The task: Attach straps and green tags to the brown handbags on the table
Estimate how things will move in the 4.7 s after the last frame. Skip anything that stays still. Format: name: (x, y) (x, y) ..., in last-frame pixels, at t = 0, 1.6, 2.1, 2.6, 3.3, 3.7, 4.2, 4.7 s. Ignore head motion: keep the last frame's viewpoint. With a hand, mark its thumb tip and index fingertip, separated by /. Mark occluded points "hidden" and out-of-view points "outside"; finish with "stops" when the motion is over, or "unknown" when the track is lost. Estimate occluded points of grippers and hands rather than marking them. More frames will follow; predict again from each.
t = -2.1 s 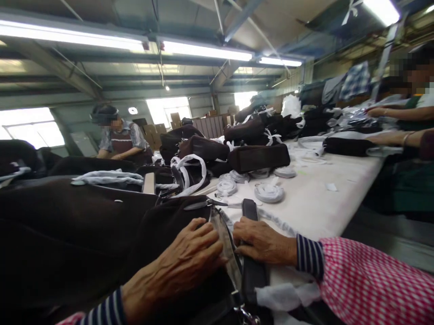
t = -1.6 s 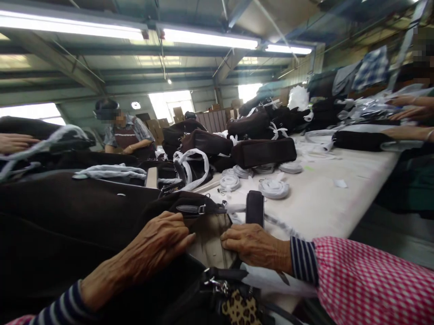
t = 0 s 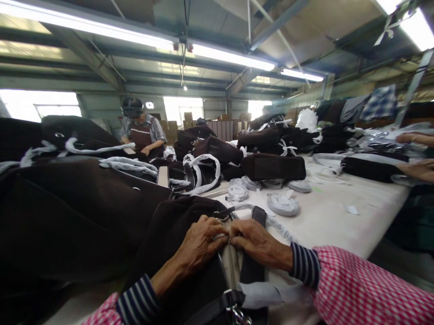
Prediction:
dark brown handbag with beige lining: (186, 266) hidden hidden (192, 261) (210, 238) (204, 244) (197, 243) (198, 235)
small green tag: hidden hidden (90, 320) (134, 229) (239, 227) (236, 234) (235, 233) hidden
right hand: (235, 239)/(234, 242) (98, 324)/(102, 321) (98, 323)/(106, 320) (139, 230)/(140, 235) (238, 226)/(243, 230) (234, 232)/(240, 234) (234, 233)/(239, 236) (227, 227)/(229, 229)

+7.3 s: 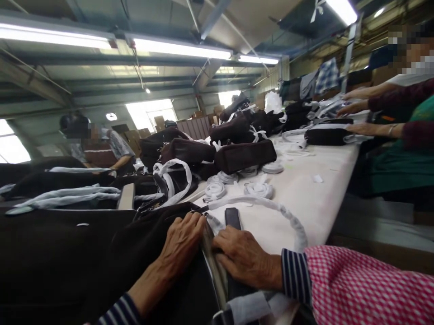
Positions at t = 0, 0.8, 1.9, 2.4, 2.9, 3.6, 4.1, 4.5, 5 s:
dark brown handbag with beige lining: (173, 266) (149, 282) (159, 257) (154, 278) (156, 265) (155, 263) (155, 268) stops
coiled strap in white wrapping: (258, 190) (258, 190) (258, 190) (258, 190) (258, 190) (256, 190) (254, 190) (254, 191) (255, 203)
left hand: (198, 230)/(204, 233) (190, 255)/(195, 267) (190, 242)/(198, 252) (196, 241)/(201, 248) (193, 240)/(200, 249) (191, 240)/(198, 252) (196, 239)/(200, 248) stops
right hand: (219, 256)/(216, 253) (222, 245)/(214, 250) (203, 216)/(210, 215) (239, 211)/(243, 213) (218, 214)/(219, 216) (255, 200)/(252, 187) (256, 199)/(253, 188) (256, 197)/(254, 191) (263, 211)/(258, 206)

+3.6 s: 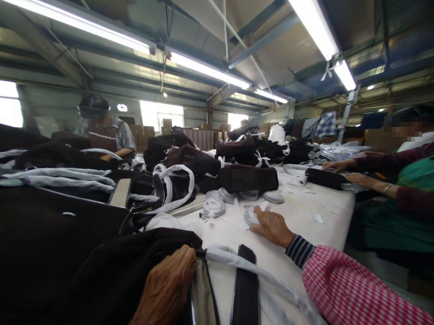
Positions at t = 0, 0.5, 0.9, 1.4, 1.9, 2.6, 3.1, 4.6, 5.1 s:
dark brown handbag with beige lining: (142, 280) (137, 287) (134, 290) (136, 287) (135, 290) (134, 296) (135, 311) stops
coiled strap in white wrapping: (256, 216) (253, 216) (254, 216) (254, 231) (254, 230) (252, 230) (242, 280) (241, 291) (245, 292)
right hand: (254, 227)/(253, 212) (255, 226)/(253, 213) (256, 224)/(254, 217) (262, 241)/(257, 234) (257, 242)/(254, 233) (252, 233)/(255, 232) (252, 319)/(245, 300) (219, 262)/(220, 264) (223, 255)/(223, 259)

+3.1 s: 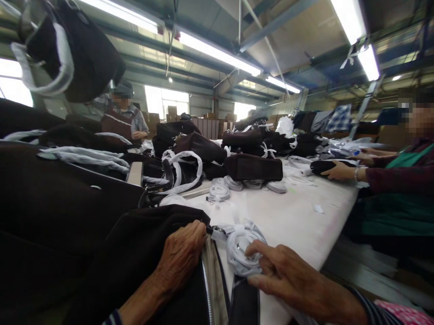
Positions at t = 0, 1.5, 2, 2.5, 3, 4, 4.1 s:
coiled strap in white wrapping: (245, 249) (244, 258) (247, 260) (246, 261) (246, 264) (242, 264) (241, 265)
left hand: (201, 234)/(202, 243) (201, 235)/(203, 241) (199, 235)/(203, 243) (200, 236)/(203, 245) (200, 237)/(204, 246) (209, 241)/(210, 246) (208, 240)/(207, 249)
right hand: (252, 278)/(247, 265) (225, 236)/(226, 237) (228, 231)/(228, 234) (227, 230)/(230, 234) (225, 235)/(226, 239) (217, 233)/(222, 237) (219, 232)/(224, 236)

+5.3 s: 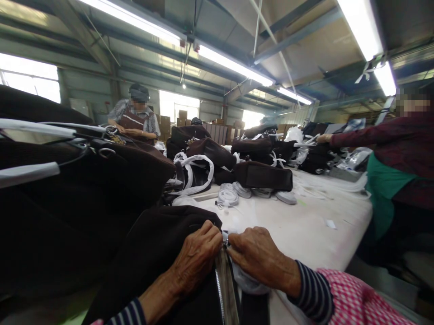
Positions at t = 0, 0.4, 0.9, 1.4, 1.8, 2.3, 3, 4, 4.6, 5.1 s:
coiled strap in white wrapping: (251, 273) (252, 272) (252, 272) (252, 271) (251, 272) (251, 273) (262, 252) (253, 272) stops
right hand: (231, 248)/(239, 253) (234, 251)/(249, 261) (237, 252)/(249, 261) (230, 247)/(235, 246) (228, 244)/(231, 238) (231, 244)/(230, 241) (245, 222)/(246, 225) (243, 246)/(243, 252) (248, 254)/(253, 264) (248, 250)/(247, 258)

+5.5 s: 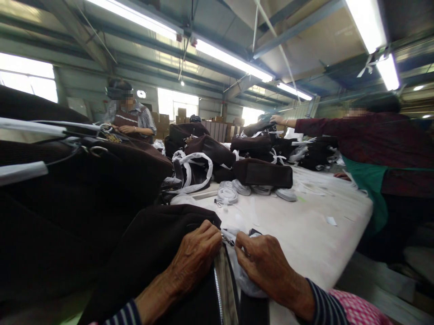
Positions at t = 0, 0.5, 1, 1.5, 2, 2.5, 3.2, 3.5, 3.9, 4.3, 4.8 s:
coiled strap in white wrapping: (252, 272) (251, 271) (251, 271) (250, 272) (250, 272) (250, 272) (247, 264) (247, 262) (246, 263) (245, 265) (244, 266)
right hand: (240, 247)/(239, 253) (243, 252)/(241, 258) (243, 253)/(239, 256) (239, 251)/(237, 253) (234, 247)/(229, 238) (232, 242)/(231, 242) (225, 236)/(226, 240) (221, 235)/(224, 240) (220, 234)/(225, 240) (218, 235)/(224, 242) (225, 226)/(219, 231)

